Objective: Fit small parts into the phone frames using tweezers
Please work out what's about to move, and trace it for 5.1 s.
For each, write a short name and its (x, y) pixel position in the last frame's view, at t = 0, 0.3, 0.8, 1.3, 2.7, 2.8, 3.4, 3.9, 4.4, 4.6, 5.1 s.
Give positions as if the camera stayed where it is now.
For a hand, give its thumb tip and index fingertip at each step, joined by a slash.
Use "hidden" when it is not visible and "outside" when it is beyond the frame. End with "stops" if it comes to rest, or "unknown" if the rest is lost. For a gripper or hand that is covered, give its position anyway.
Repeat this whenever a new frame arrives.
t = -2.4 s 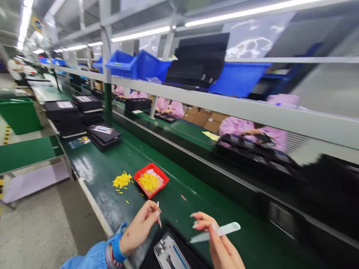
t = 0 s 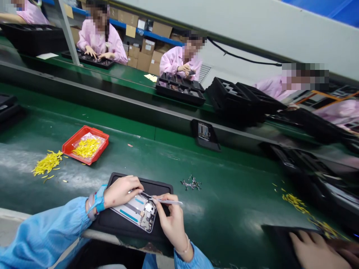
silver tweezers: (167, 202) (166, 204) (166, 205) (172, 203) (160, 199) stops
left hand: (141, 190)/(143, 194) (141, 202)/(144, 201) (139, 202)/(142, 200) (138, 201)/(142, 199) (139, 193)/(137, 196) (138, 193)/(137, 196) (136, 196)/(136, 197) (130, 199)/(136, 201) (134, 198)/(137, 200) (133, 196)/(137, 198) (131, 197)/(137, 199)
right hand: (157, 200)/(159, 201) (157, 201)/(159, 204) (156, 203)/(157, 203) (160, 200)/(165, 197) (151, 199)/(151, 194) (151, 199)/(150, 195) (151, 199)/(149, 199) stops

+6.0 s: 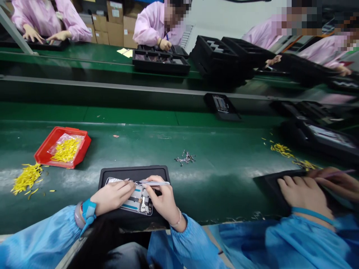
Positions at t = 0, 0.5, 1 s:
silver tweezers: (153, 183) (153, 182) (185, 195)
left hand: (123, 191)/(135, 188) (127, 187)/(133, 185) (127, 182)/(134, 183)
right hand: (146, 184)/(143, 184) (145, 183)/(144, 183) (176, 192)/(174, 189)

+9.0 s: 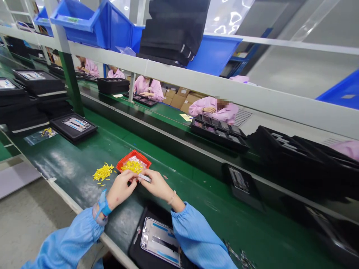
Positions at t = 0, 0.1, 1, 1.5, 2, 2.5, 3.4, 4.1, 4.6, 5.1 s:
silver tweezers: (146, 179) (148, 178) (188, 213) (174, 236) (182, 238) (205, 238) (206, 249) (205, 253) (204, 255) (202, 255)
small thin strip part: hidden hidden (172, 209) (173, 221) (174, 232) (175, 244) (173, 238) stops
left hand: (134, 180)/(139, 180) (132, 175)/(138, 174) (170, 209)/(170, 212) (161, 248)/(163, 258) (165, 248)/(168, 257) (170, 240)/(173, 247) (169, 240)/(172, 246) (168, 241)/(172, 246) (170, 247)/(172, 251) (170, 245)/(171, 248)
right hand: (140, 180)/(138, 182) (143, 178)/(141, 180) (175, 209)/(173, 210) (170, 241)/(171, 231) (176, 234)/(175, 235) (208, 232)/(200, 238) (194, 247)/(197, 249) (192, 249)/(195, 253) (190, 249)/(195, 254) (187, 249)/(193, 250)

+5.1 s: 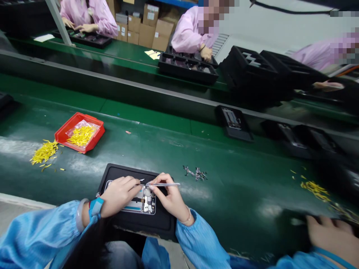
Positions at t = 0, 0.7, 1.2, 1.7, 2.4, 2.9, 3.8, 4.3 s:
silver tweezers: (163, 185) (167, 184) (165, 188) (168, 189) (166, 196) (167, 196) (165, 187) (159, 186)
right hand: (151, 186)/(155, 185) (156, 186)/(159, 183) (155, 187)/(157, 187) (156, 189)/(158, 187) (154, 192)/(154, 191) (155, 193)/(155, 194) (152, 187)/(157, 186) (147, 187)/(151, 185)

